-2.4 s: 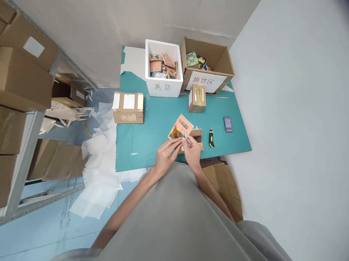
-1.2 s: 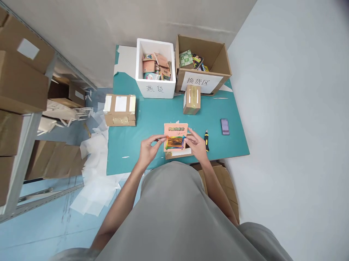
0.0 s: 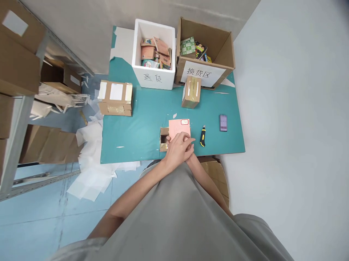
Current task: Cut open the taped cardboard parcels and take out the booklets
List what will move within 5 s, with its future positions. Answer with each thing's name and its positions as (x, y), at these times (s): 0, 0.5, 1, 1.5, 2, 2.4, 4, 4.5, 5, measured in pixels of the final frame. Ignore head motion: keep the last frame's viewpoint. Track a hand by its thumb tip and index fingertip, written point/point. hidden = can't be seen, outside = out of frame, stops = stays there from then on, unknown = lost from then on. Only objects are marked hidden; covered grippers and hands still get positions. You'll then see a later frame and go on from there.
pink illustrated booklet: (179, 130) (172, 129) (159, 132) (170, 134) (159, 93) (148, 56) stops
opened cardboard box with white labels: (165, 139) (165, 139) (165, 139) (165, 139) (165, 139) (165, 139) (165, 123) (165, 126) (166, 126)
left hand: (192, 145)/(196, 141) (163, 133)/(161, 125) (161, 135)/(166, 137) (165, 141)/(164, 131) (138, 87)/(134, 78) (158, 146)/(155, 143) (156, 129)/(155, 132) (157, 131)/(155, 135) (159, 130)/(160, 130)

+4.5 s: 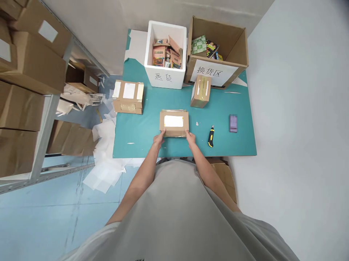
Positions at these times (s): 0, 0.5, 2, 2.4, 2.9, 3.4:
opened cardboard box with white labels: (174, 123) (175, 123) (182, 125) (184, 128) (187, 131) (211, 124)
right hand: (186, 128)/(185, 134) (191, 129)/(180, 131) (193, 134)/(191, 134) unknown

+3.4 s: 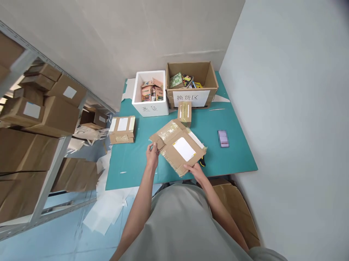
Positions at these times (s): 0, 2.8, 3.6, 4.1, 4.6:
opened cardboard box with white labels: (178, 146) (155, 196) outside outside outside
left hand: (156, 142)/(155, 144) (156, 165)/(160, 162) outside outside outside
right hand: (184, 166)/(185, 161) (146, 233)/(151, 225) outside outside outside

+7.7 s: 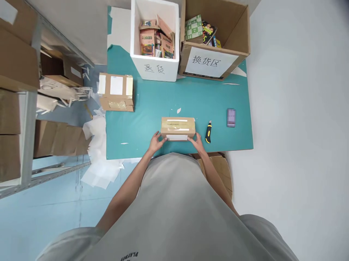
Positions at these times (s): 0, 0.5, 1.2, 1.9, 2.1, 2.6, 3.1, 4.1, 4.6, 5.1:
small oblong taped cardboard parcel: (178, 128) (175, 131) (176, 128) (176, 130) (176, 132) (176, 129) (176, 127) (187, 126) (170, 130) (163, 132)
left hand: (166, 139)/(165, 135) (158, 139)/(159, 136) (161, 132)/(160, 130) (162, 138)/(161, 136) (162, 136)/(161, 135) (163, 142)/(161, 139) (159, 135)/(156, 130) (188, 143)/(190, 133) (155, 137)/(154, 134) (149, 139)/(148, 138)

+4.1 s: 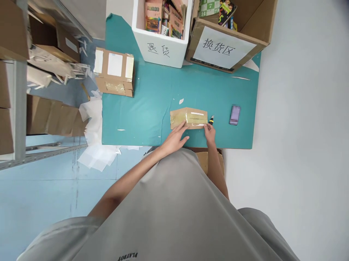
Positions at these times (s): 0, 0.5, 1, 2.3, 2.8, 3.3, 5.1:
small oblong taped cardboard parcel: (189, 119) (170, 121) (163, 123) (177, 120) (180, 117) (179, 114) hidden
left hand: (188, 137)/(191, 127) (153, 127)/(152, 124) (148, 128)/(147, 127) (163, 132)/(161, 129) (165, 113)/(162, 116) (164, 105)/(162, 108) unknown
right hand: (205, 124)/(205, 123) (177, 131)/(177, 125) (155, 140)/(151, 128) (193, 132)/(193, 132) (196, 113)/(196, 117) (196, 105)/(195, 111) (207, 127)/(209, 123)

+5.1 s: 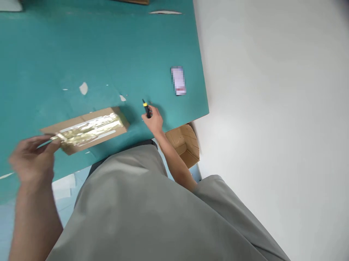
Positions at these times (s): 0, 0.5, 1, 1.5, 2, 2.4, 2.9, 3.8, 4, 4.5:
small oblong taped cardboard parcel: hidden (90, 130) (85, 131) (86, 131) (96, 129) (84, 133) (73, 137) (56, 148) (57, 146) (54, 149)
black and yellow utility knife: (147, 110) (90, 134) (80, 137) (75, 137) (143, 114) (139, 116) (103, 138) (96, 141) (74, 159) (69, 162)
right hand: (148, 113)/(149, 106) (84, 138)/(93, 127) (72, 145)/(78, 132) (68, 145)/(75, 134) (133, 119)/(138, 116) (132, 119)/(136, 116) (91, 141)/(106, 135) (75, 154)/(86, 135) (62, 170)/(74, 151) (54, 174)/(66, 154)

